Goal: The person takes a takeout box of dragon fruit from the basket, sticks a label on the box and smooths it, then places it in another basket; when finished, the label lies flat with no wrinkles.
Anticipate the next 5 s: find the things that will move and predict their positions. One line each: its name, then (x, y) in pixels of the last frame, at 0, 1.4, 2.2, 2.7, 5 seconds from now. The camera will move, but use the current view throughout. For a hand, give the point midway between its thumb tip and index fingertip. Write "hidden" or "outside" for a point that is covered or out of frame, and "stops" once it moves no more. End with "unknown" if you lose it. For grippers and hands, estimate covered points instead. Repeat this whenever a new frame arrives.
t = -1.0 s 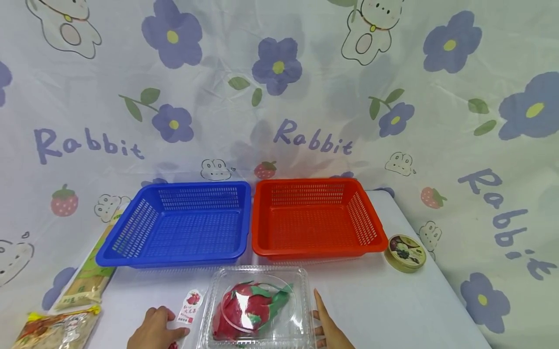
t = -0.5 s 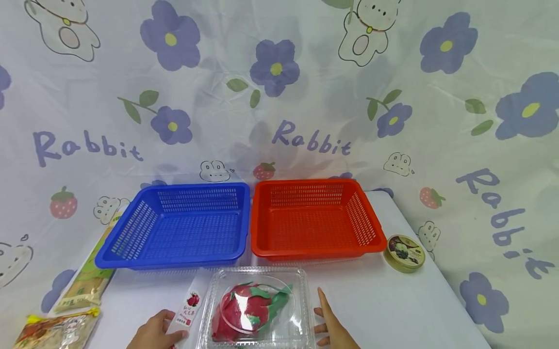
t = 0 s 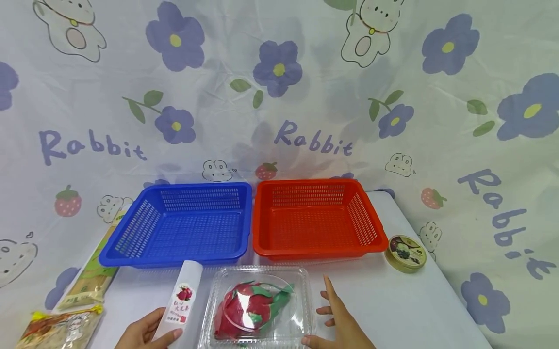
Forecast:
dragon fruit label sticker: hidden (278, 290) (280, 299) (273, 300) hidden
white sticker backing strip: hidden (274, 297) (269, 314) (265, 320) (186, 315)
right hand: (311, 307) (270, 305) (271, 309) (267, 310) (279, 302)

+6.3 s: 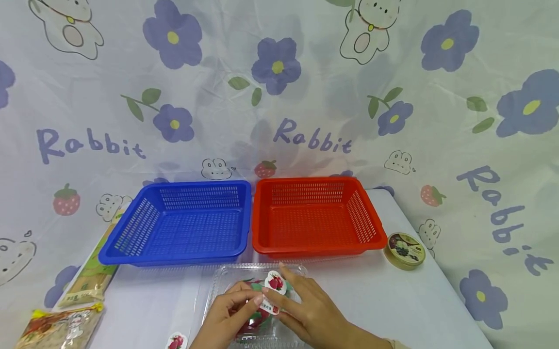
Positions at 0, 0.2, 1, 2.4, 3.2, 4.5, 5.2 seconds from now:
left hand: (258, 302) (256, 300) (262, 305) (259, 312) (263, 308) (259, 314) (260, 289)
right hand: (263, 307) (264, 305) (264, 285) stops

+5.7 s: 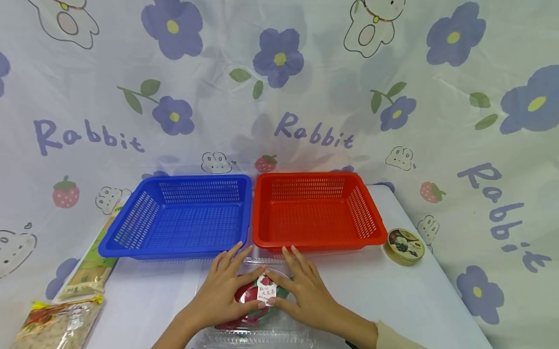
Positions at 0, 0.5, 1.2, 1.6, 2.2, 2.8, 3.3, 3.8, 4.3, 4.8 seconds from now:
left hand: (261, 289) (256, 287) (206, 295) (206, 303) (209, 307) (215, 307) stops
right hand: (261, 289) (262, 291) (295, 299) (298, 304) (296, 313) (298, 312) (297, 310) (297, 308) (298, 301) (302, 294)

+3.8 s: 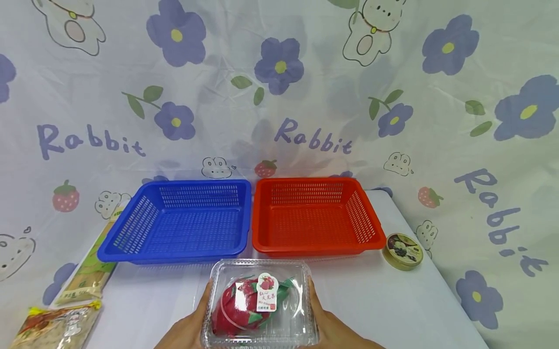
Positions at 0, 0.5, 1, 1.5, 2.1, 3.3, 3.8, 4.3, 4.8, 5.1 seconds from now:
clear takeout box of dragon fruit: (261, 304) (261, 302) (262, 302) (262, 302) (264, 300) (272, 287) (273, 282) (276, 275) (278, 268) (279, 263)
dragon fruit label sticker: (267, 292) (267, 289) (269, 290) (268, 289) (273, 285) (285, 268) (284, 263) (287, 257) (290, 250) (291, 246)
right hand: (297, 312) (298, 305) (302, 298) (304, 297) (308, 293) (319, 280) (319, 274) (323, 269) (324, 263) (326, 259)

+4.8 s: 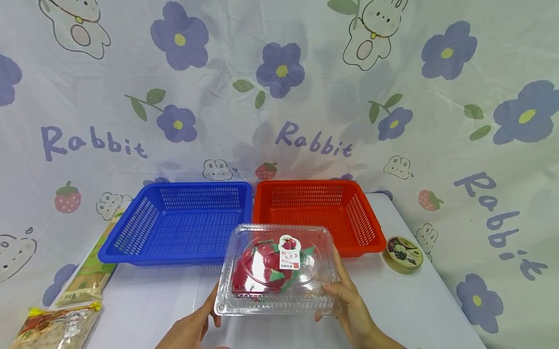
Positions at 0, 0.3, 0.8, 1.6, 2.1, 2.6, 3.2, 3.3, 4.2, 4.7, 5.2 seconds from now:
clear takeout box of dragon fruit: (279, 269) (280, 265) (283, 255) (286, 247) (289, 243) (288, 239) (291, 233) (291, 232) (296, 220) (298, 214) (299, 211)
dragon fruit label sticker: (290, 252) (291, 248) (293, 241) (297, 232) (298, 228) (298, 225) (300, 218) (300, 218) (304, 206) (305, 201) (306, 199)
left hand: (221, 314) (222, 310) (225, 311) (228, 306) (232, 302) (235, 301) (240, 296) stops
right hand: (324, 265) (326, 261) (327, 254) (330, 246) (331, 241) (330, 238) (331, 231) (331, 229) (333, 218) (333, 211) (333, 209)

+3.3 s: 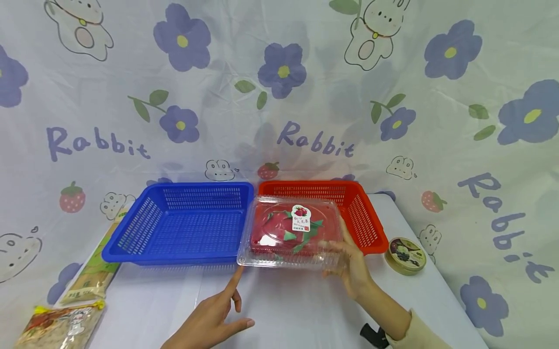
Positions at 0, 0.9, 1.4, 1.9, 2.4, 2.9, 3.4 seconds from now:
clear takeout box of dragon fruit: (293, 233) (298, 220) (299, 214) (300, 212) (303, 213) stops
dragon fruit label sticker: (301, 218) (306, 207) (306, 202) stops
right hand: (333, 230) (335, 219) (335, 212) (334, 210) stops

